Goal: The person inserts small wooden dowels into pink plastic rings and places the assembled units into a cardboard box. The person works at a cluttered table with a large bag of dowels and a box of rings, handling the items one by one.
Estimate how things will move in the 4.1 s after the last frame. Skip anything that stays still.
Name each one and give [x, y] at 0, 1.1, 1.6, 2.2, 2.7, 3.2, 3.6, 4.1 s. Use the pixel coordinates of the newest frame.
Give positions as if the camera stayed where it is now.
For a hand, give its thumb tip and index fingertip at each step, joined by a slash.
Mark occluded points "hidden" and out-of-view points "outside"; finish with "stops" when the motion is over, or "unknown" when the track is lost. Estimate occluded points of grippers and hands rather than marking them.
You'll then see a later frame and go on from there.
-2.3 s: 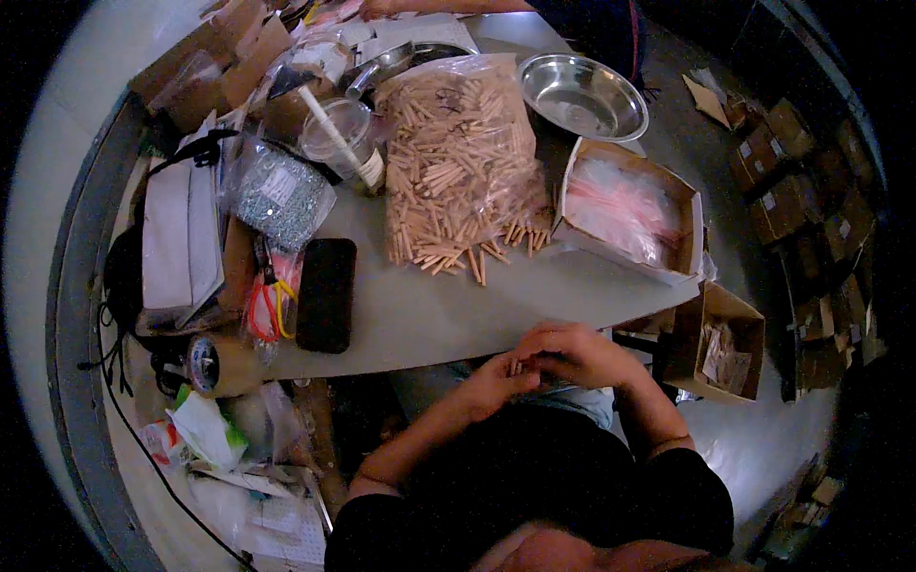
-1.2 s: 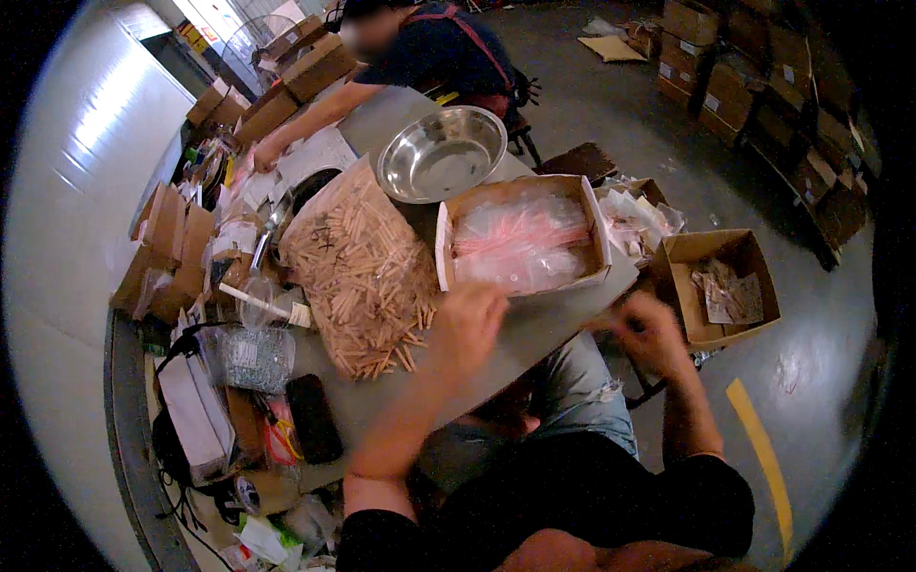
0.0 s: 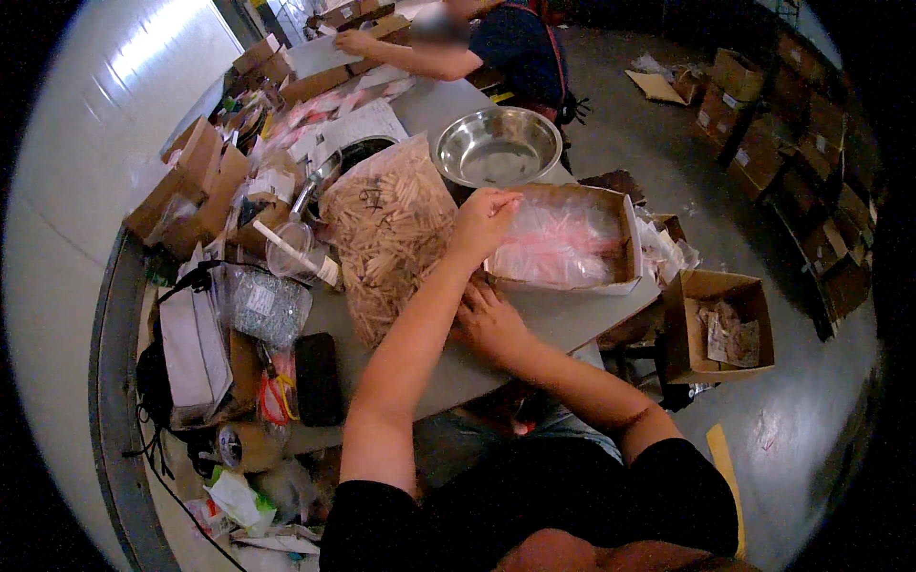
small clear zip bag: [512, 212] [450, 389] [466, 376] [499, 423] [521, 413] [531, 405] stops
left hand: [514, 207]/[516, 198] [461, 390]/[456, 392] [473, 375]/[463, 367] [524, 431]/[509, 418] [537, 422]/[528, 417] [544, 400]/[545, 394] stops
right hand: [464, 324]/[453, 299] [470, 360]/[466, 315] [498, 371]/[490, 319] [526, 363]/[522, 351] [526, 349]/[507, 338] [541, 350]/[521, 338] [542, 351]/[522, 342] [528, 342]/[519, 334]

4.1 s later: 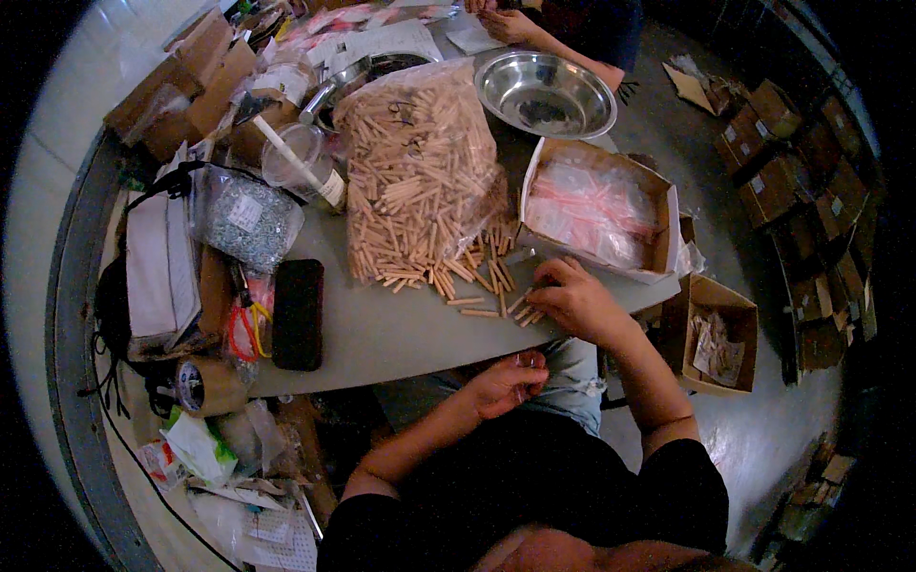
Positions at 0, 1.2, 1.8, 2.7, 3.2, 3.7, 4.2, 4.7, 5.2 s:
small clear zip bag: [527, 373] [551, 374] [552, 380] [527, 385] [532, 372] [559, 381] [734, 331] hidden hidden
small clear zip bag: hidden hidden hidden hidden hidden hidden hidden [524, 247] [380, 321]
bunch of wooden dowels: [530, 315] [557, 344] [557, 352] [526, 364] hidden hidden hidden hidden hidden
left hand: [541, 375]/[540, 365] [560, 355]/[565, 351] [561, 364]/[564, 358] [543, 374]/[548, 366] [552, 393]/[557, 362] [554, 372]/[554, 365] [591, 258]/[587, 238] [511, 219]/[498, 216] [384, 312]/[362, 295]
right hand: [544, 310]/[536, 299] [565, 337]/[562, 331] [560, 327]/[549, 322] [542, 353]/[524, 349] [551, 388]/[545, 379] [566, 378]/[573, 371] [728, 334]/[735, 338] [556, 322]/[555, 307] [524, 287]/[519, 271]

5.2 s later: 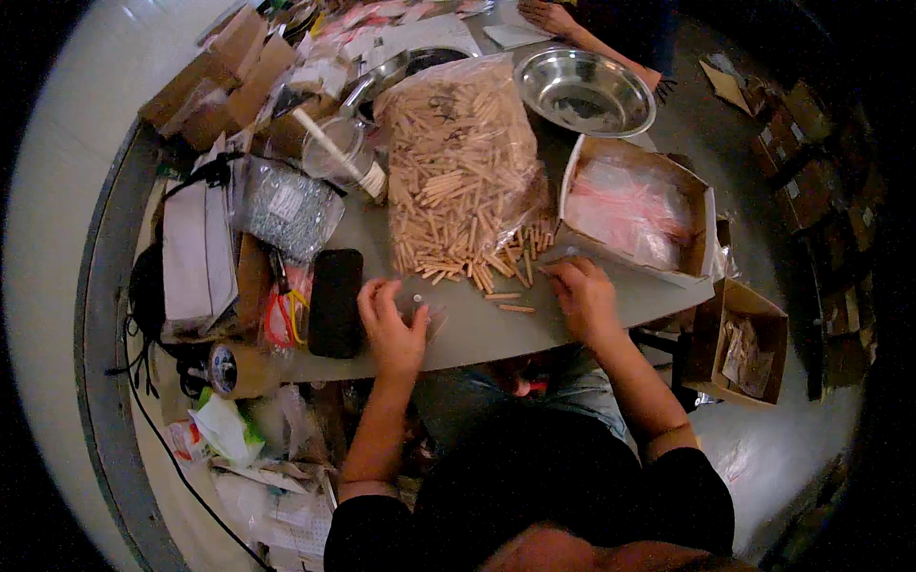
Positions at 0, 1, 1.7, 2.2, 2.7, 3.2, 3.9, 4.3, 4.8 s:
small clear zip bag: [415, 313] [458, 385] [491, 394] [504, 398] [501, 397] [505, 396] [503, 385] [513, 390] [515, 380]
bunch of wooden dowels: hidden [549, 290] [552, 307] [556, 309] [554, 309] [549, 312] [513, 311] [514, 348] hidden
left hand: [420, 305]/[398, 287] [460, 384]/[456, 380] [498, 406]/[489, 407] [514, 411]/[513, 397] [524, 409]/[519, 392] [528, 406]/[517, 394] [523, 394]/[513, 391] [530, 378]/[534, 371] [535, 401]/[545, 373]
right hand: [559, 284]/[554, 268] [568, 294]/[545, 268] [573, 312]/[567, 298] [581, 312]/[571, 295] [580, 301]/[576, 293] [643, 290]/[649, 266] [532, 317]/[523, 301] [533, 351]/[514, 337] [535, 396]/[517, 384]

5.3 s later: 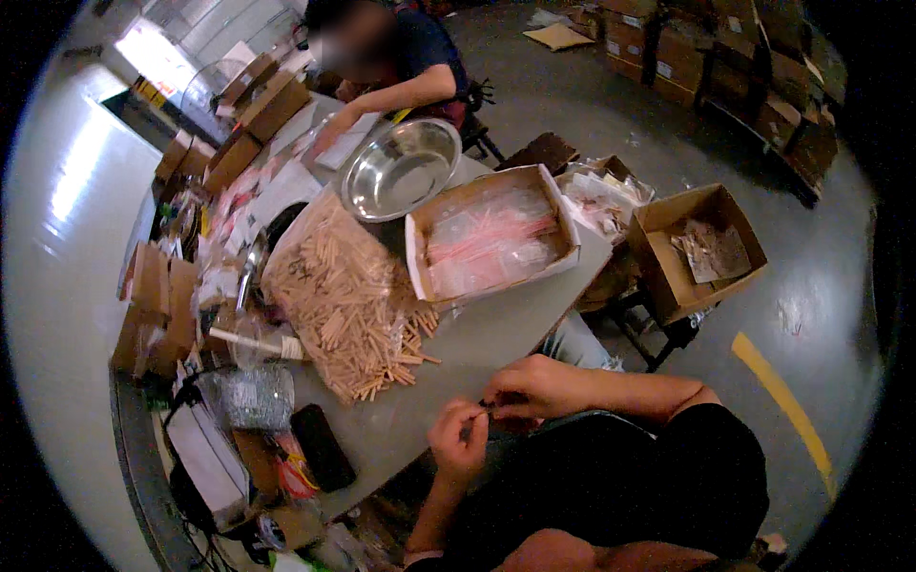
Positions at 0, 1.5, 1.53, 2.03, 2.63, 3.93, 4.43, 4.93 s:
small clear zip bag: hidden [435, 235] [434, 237] [402, 327] [481, 454] [470, 450] [485, 439] [483, 435]
bunch of wooden dowels: hidden hidden hidden hidden [431, 368] [485, 374] [436, 401] hidden
left hand: [486, 414]/[479, 410] [439, 236]/[437, 234] [434, 235]/[432, 234] [394, 324]/[389, 321] [473, 444]/[477, 443] [494, 453]/[484, 443] [506, 438]/[502, 436] [496, 434]/[498, 420]
right hand: [502, 416]/[497, 408] [618, 299]/[623, 278] [614, 300]/[618, 280] [501, 357]/[489, 345] [462, 372]/[439, 366] [498, 375]/[489, 368] [450, 401]/[439, 390] [485, 430]/[463, 435]

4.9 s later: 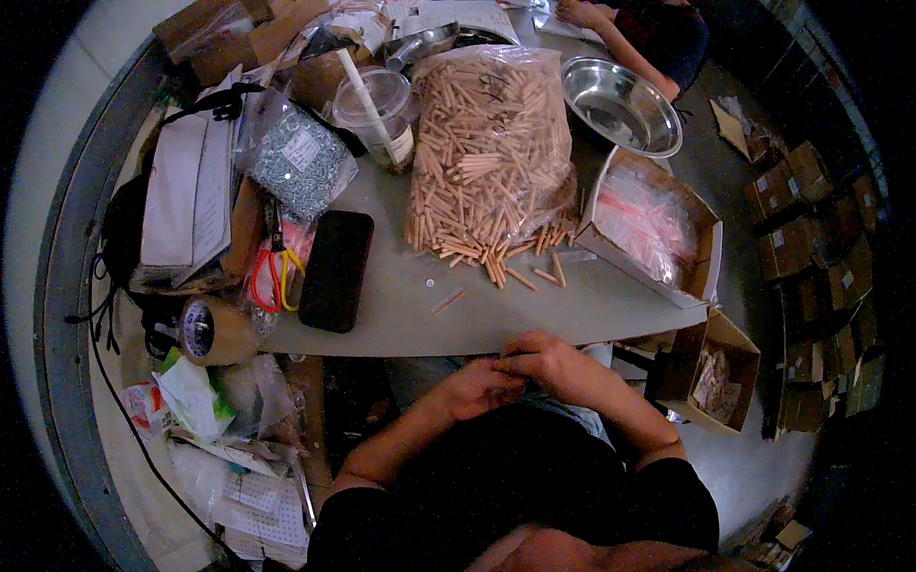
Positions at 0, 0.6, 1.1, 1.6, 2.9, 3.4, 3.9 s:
small clear zip bag: [444, 296] [444, 296] [444, 296] [448, 313] [485, 387] [491, 389] [500, 380]
small clear zip bag: [502, 375] [536, 373] [556, 382] [718, 363] hidden hidden hidden
bunch of wooden dowels: hidden hidden hidden hidden [506, 289] [515, 305] [522, 308]
left hand: [519, 383]/[524, 371] [533, 376]/[528, 355] [545, 379]/[537, 374] [458, 346]/[450, 319] [504, 403]/[500, 389] [512, 403]/[504, 391] [526, 393]/[511, 385]
right hand: [522, 375]/[499, 365] [547, 384]/[548, 371] [568, 390]/[577, 384] [713, 356]/[717, 356] [524, 291]/[507, 268] [532, 313]/[525, 296] [538, 317]/[528, 296]

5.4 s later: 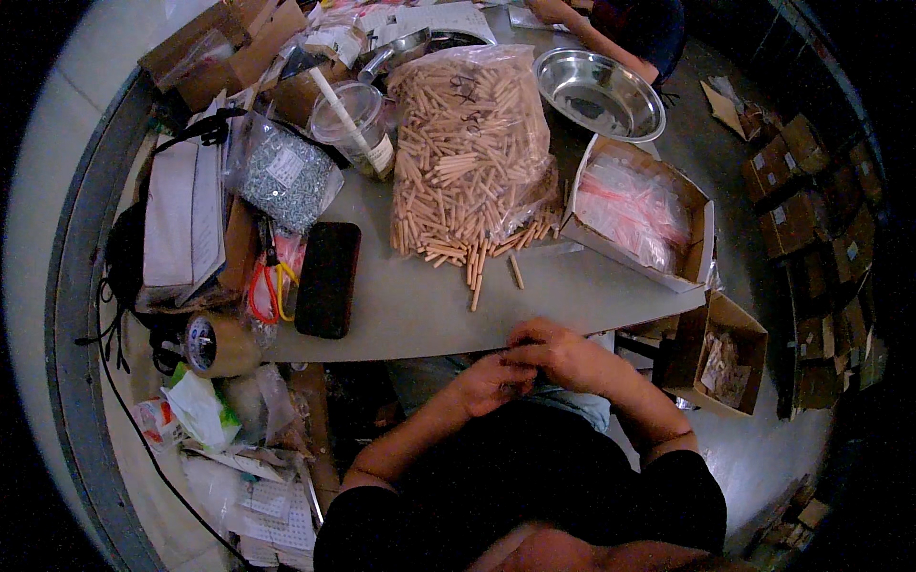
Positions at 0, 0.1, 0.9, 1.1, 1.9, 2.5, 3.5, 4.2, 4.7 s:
small clear zip bag: [515, 376] [520, 371] [545, 377] [562, 372] [738, 347] [541, 358] [750, 300] hidden hidden
left hand: [531, 373]/[535, 365] [536, 380]/[537, 372] [538, 365]/[536, 359] [552, 366]/[550, 360] [492, 259]/[487, 250] [527, 341]/[525, 328] [498, 329]/[482, 289] [468, 300]/[437, 246] [470, 302]/[425, 254]
right hand: [534, 364]/[511, 357] [537, 375]/[515, 368] [554, 380]/[560, 367] [572, 380]/[579, 369] [730, 349]/[735, 349] [548, 343]/[544, 327] [748, 286]/[750, 280] [523, 320]/[529, 265] [479, 288]/[496, 231]

